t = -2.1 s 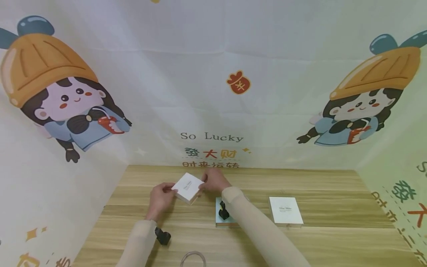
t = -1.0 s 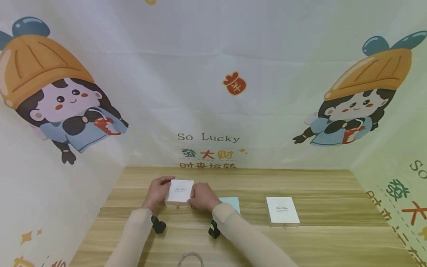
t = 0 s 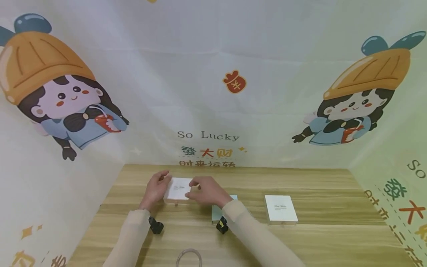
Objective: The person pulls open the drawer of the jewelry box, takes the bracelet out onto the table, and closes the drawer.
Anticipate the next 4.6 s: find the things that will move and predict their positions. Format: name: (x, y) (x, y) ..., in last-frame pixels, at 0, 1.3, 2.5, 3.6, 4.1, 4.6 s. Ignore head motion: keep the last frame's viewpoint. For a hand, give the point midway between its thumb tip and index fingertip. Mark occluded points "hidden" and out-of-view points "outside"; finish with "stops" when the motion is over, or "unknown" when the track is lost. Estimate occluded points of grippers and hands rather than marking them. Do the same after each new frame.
light blue drawer jewelry box: (225, 208) (225, 208) (225, 209) (220, 212) stops
left hand: (167, 170) (200, 184) (210, 195) (204, 206) (204, 210) (204, 215)
right hand: (185, 186) (228, 192) (230, 210) (229, 205) (228, 200) (224, 196)

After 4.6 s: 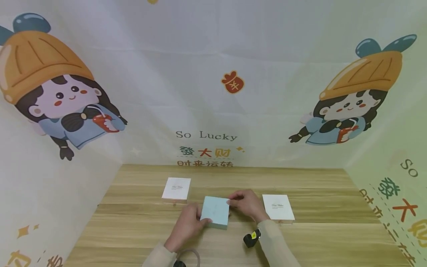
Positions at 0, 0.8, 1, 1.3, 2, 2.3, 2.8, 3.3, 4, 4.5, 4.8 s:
left hand: (202, 214) (202, 215) (203, 212) (209, 203) (216, 206) stops
right hand: (222, 195) (221, 193) (223, 189) (225, 191) (223, 205) (223, 205) (224, 206) (224, 206) (231, 207) (234, 206) (236, 207)

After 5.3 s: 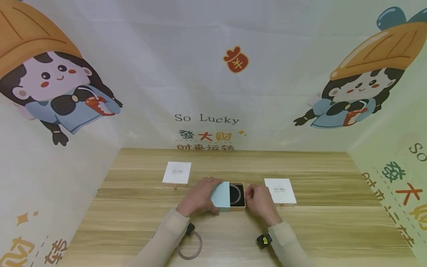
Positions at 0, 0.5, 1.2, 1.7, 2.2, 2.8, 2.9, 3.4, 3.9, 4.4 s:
right hand: (241, 192) (248, 191) (250, 192) (250, 191) (241, 185) (228, 191) stops

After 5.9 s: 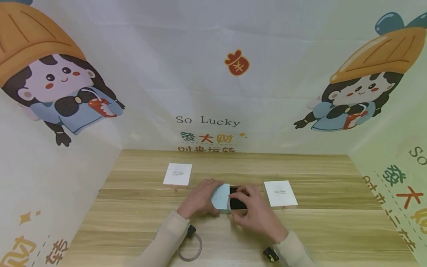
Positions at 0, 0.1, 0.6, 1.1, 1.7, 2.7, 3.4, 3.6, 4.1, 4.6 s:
translucent pinkish bangle bracelet: (237, 205) (236, 211) (228, 233) (224, 243) stops
right hand: (225, 200) (225, 203) (216, 226) (212, 239) (209, 241) (226, 200) (247, 187) (250, 188) (249, 192) (249, 194)

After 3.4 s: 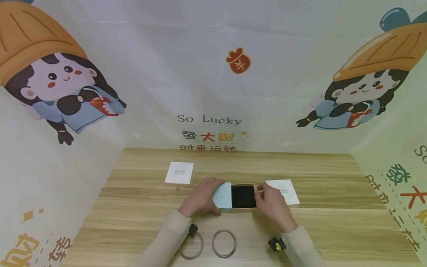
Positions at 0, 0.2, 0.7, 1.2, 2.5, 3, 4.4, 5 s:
left hand: (218, 192) (218, 193) (218, 192) (218, 193) (218, 192) (218, 192) (218, 193) (210, 182)
right hand: (249, 186) (251, 187) (251, 191) (250, 193) (240, 194) (235, 193) (226, 192) (227, 181)

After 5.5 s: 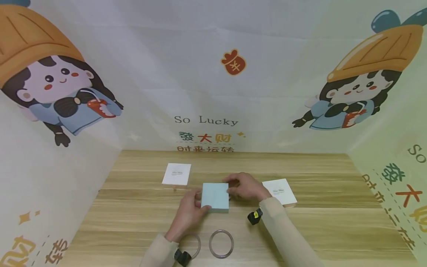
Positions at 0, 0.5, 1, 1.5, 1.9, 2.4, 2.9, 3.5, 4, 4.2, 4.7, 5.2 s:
left hand: (201, 194) (202, 193) (200, 190) (201, 183) (201, 181) (202, 179) (214, 174) (239, 172) (256, 176) (258, 180) (259, 182) (256, 186)
right hand: (219, 182) (219, 183) (223, 189) (224, 196) (220, 200) (220, 198) (227, 188) (260, 181) (280, 187) (280, 192) stops

